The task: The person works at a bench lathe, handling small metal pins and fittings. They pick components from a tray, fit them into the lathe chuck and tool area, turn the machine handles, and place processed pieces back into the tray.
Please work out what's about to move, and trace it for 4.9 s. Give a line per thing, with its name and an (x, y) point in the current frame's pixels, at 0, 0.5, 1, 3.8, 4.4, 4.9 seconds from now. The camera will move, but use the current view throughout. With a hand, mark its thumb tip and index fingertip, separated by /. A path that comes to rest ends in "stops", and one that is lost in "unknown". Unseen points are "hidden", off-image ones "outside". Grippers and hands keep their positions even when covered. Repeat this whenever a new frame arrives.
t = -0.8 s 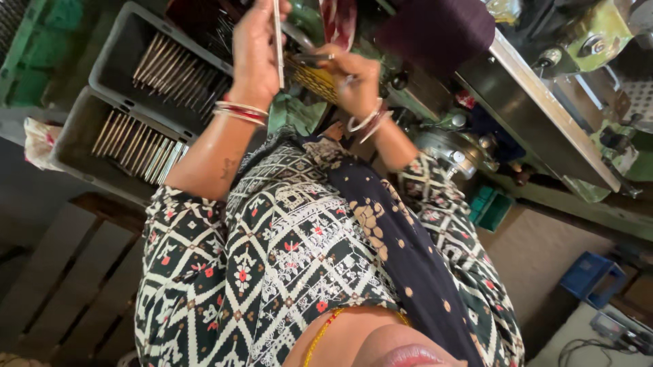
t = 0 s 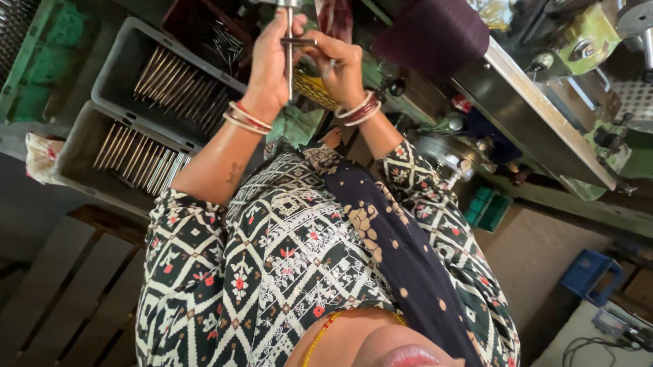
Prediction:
steel rod with cylindrical head: (290, 46) (157, 42) (204, 66) hidden hidden hidden
left hand: (273, 14)/(290, 27) (135, 15)/(153, 27) (222, 59)/(204, 56) unknown
right hand: (318, 48)/(312, 38) outside outside (447, 140)/(441, 148) (364, 83)/(359, 91) (364, 82)/(367, 78)

